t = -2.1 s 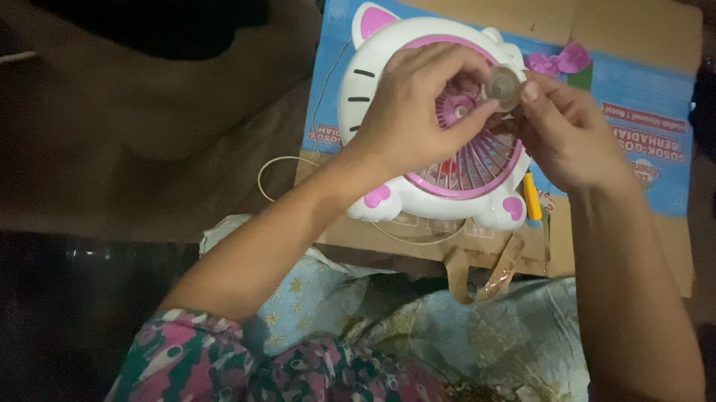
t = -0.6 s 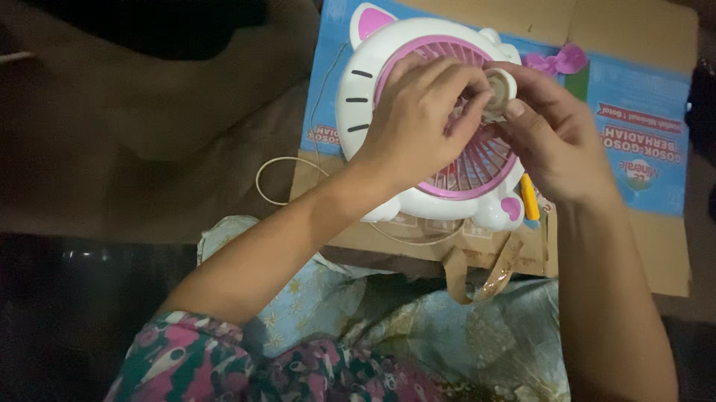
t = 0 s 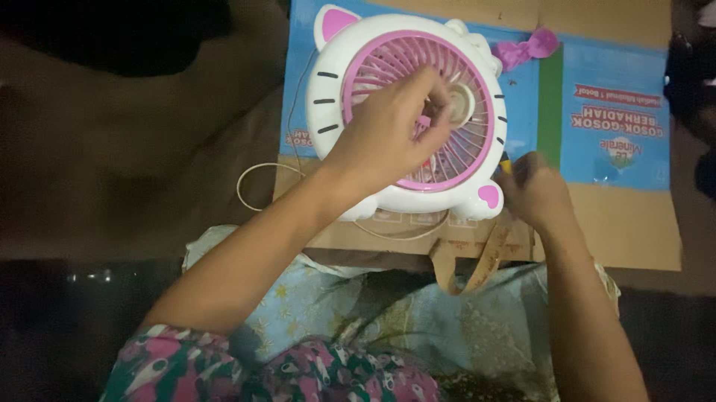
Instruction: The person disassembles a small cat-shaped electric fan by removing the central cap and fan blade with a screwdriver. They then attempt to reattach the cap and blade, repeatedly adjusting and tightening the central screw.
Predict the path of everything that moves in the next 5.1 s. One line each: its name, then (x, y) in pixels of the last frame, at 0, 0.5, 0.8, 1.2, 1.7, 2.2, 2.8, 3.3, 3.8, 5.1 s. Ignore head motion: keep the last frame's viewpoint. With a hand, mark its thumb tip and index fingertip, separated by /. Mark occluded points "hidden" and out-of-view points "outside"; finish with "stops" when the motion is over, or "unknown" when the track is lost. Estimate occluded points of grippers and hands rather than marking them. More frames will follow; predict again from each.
white round fan cap: (459, 105) (469, 122) (466, 128) (461, 120) (457, 108) (456, 94) (448, 89) (441, 78) (453, 79) (427, 97)
yellow-handled screwdriver: (507, 166) (536, 170) (528, 165) (504, 158) (502, 170) (496, 159) (492, 154) (493, 141) (501, 138) (497, 135)
left hand: (450, 117)/(439, 105) (459, 135)/(447, 119) (451, 137)/(442, 123) (449, 134)/(446, 110) (448, 120)/(440, 106) (449, 112)/(440, 95) (446, 114)/(435, 91) (438, 102)/(427, 80) (449, 112)/(439, 87) (431, 65)/(452, 98)
right hand: (499, 176)/(518, 173) (545, 184)/(553, 175) (527, 178)/(557, 194) (507, 176)/(538, 191) (500, 178)/(507, 175) (495, 165)/(488, 162) (489, 157)/(486, 155) (483, 150)/(496, 135) (485, 149)/(497, 127) (490, 152)/(498, 128)

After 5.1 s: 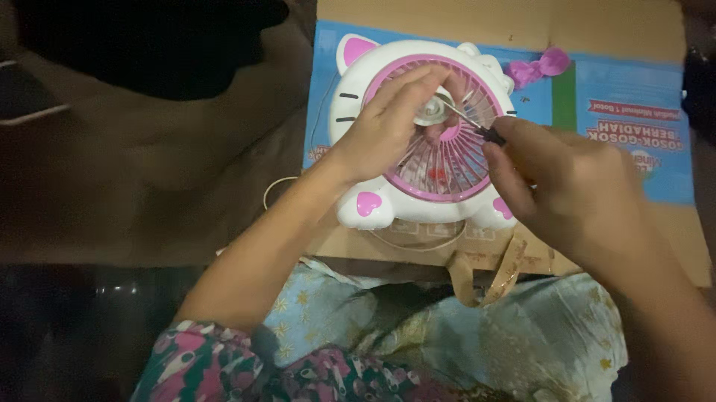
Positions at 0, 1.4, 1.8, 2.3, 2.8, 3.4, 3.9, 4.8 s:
white round fan cap: (433, 107) (415, 80) (415, 78) (419, 79) (419, 76) (412, 68) (406, 71) (404, 73)
yellow-handled screwdriver: (494, 137) (485, 154) (469, 154) (456, 149) (450, 153) (436, 146) (454, 126) (441, 151)
left hand: (435, 79)/(456, 108) (405, 47)/(432, 79) (398, 48)/(436, 75) (407, 49)/(435, 83) (399, 39)/(436, 58) (393, 34)/(425, 52) (383, 42)/(422, 47) (382, 43)/(420, 57)
right hand: (491, 155)/(498, 133) (478, 166)/(493, 144) (454, 156)/(471, 138) (441, 148)/(453, 131) (442, 154)/(442, 141) (429, 150)/(423, 136) (448, 132)/(438, 123) (431, 150)/(439, 136)

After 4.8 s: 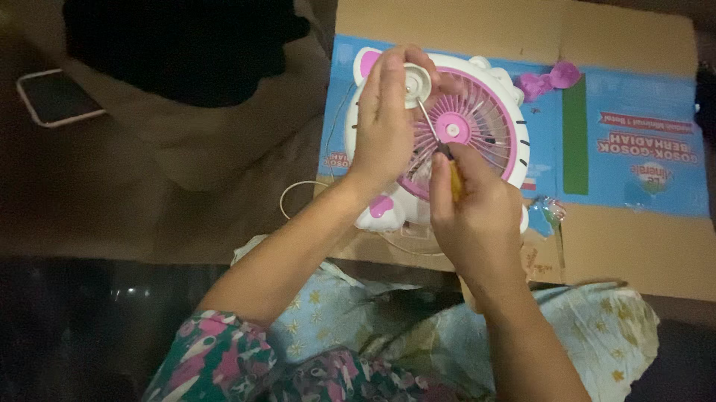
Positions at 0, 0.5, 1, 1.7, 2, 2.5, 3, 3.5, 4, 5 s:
white round fan cap: (414, 85) (417, 84) (413, 82) (415, 87) (421, 90) (428, 89) (420, 83) (423, 81) (448, 95) (460, 101)
yellow-handled screwdriver: (449, 159) (450, 151) (452, 148) (451, 158) (455, 159) (464, 158) (471, 181) (546, 185) (543, 199) (543, 199)
left hand: (393, 58)/(430, 71) (393, 57)/(429, 63) (391, 49)/(429, 64) (399, 53)/(425, 80) (410, 80)/(434, 85) (403, 66)/(450, 82) (398, 64)/(441, 70) (407, 66)/(454, 54) (445, 91)/(473, 72) (455, 99)/(465, 103)
right hand: (439, 157)/(447, 145) (440, 152)/(444, 142) (445, 150)/(444, 138) (450, 161)/(449, 149) (451, 160)/(457, 145) (460, 158)/(468, 139) (484, 187)/(480, 179) (542, 190)/(553, 181) (464, 129)/(467, 128) (455, 122)/(453, 125)

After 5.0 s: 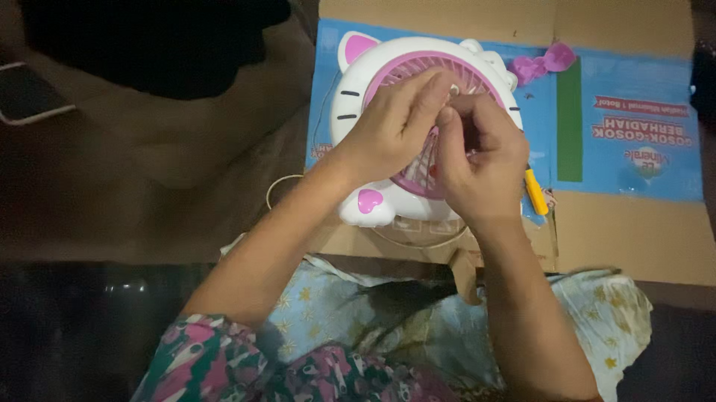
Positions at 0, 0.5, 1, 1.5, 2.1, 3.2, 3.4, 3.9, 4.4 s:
white round fan cap: (452, 90) (436, 109) (440, 104) (447, 107) (437, 95) hidden hidden (445, 104) (449, 107)
left hand: (446, 89)/(457, 93) (431, 76)/(454, 92) (441, 99)/(462, 100) (440, 102)/(465, 97) (442, 110)/(450, 84) (453, 111)/(440, 113) (455, 114)/(446, 117) (456, 114)/(453, 113) (460, 86)/(467, 91)
right hand: (447, 113)/(444, 116) (441, 113)/(437, 118) (452, 110)/(443, 120) (464, 113)/(451, 128) (493, 137)/(486, 139) (467, 112)/(470, 112) (463, 110)/(464, 106) (459, 116)/(455, 107) (456, 125)/(449, 90)

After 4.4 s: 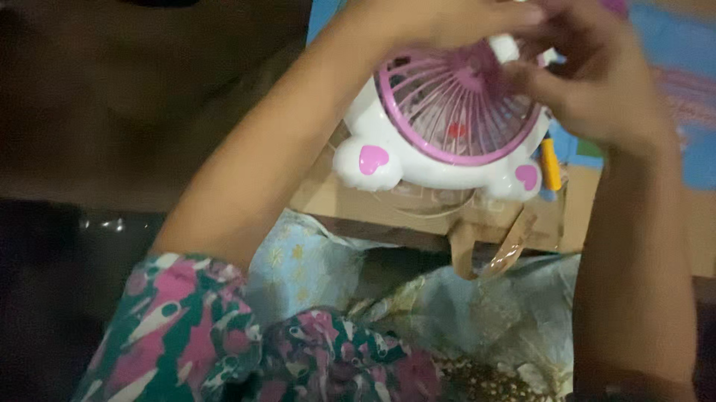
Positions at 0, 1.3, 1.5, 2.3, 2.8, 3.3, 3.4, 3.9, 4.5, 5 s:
white round fan cap: (503, 47) (482, 50) (480, 50) (473, 56) (468, 60) (476, 59) (479, 60) hidden hidden hidden
white and pink cat-shaped fan: (451, 89) (438, 67) (436, 67) (439, 68) (443, 70) (448, 71) stops
left hand: (526, 17)/(527, 27) (448, 64)/(445, 47) (448, 65)/(445, 44) (446, 68)/(448, 52) outside outside outside stops
right hand: (509, 73)/(512, 21) (489, 76)/(503, 46) (487, 76)/(499, 45) (478, 81)/(478, 30) (483, 79)/(467, 36) (483, 87)/(482, 39) (486, 83)/(493, 38) (467, 61)/(485, 49) (461, 57)/(490, 52) (461, 50)/(483, 64)

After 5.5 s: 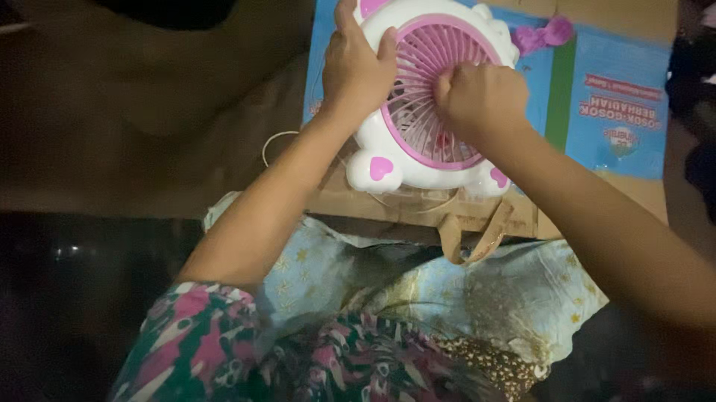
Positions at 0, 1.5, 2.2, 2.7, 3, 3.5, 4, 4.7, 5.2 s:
yellow-handled screwdriver: hidden (522, 141) (550, 146) (553, 147) (547, 158) hidden hidden hidden hidden
white and pink cat-shaped fan: (431, 94) (430, 95) (430, 95) (430, 95) (435, 100) (445, 103) (443, 104) (437, 101) (433, 100)
left hand: (392, 33)/outside (449, 95)/(468, 65) (454, 107)/(478, 88) (456, 106)/(479, 74) (450, 99)/(430, 75) (448, 91)/(421, 86) (415, 96)/(412, 77) (440, 89)/(446, 77) (459, 88)/(424, 76)
right hand: (443, 66)/(458, 87) (524, 151)/(518, 143) (538, 151)/(538, 148) (538, 142)/(547, 135) (482, 143)/(523, 108) (489, 141)/(524, 108) (487, 143)/(518, 112) stops

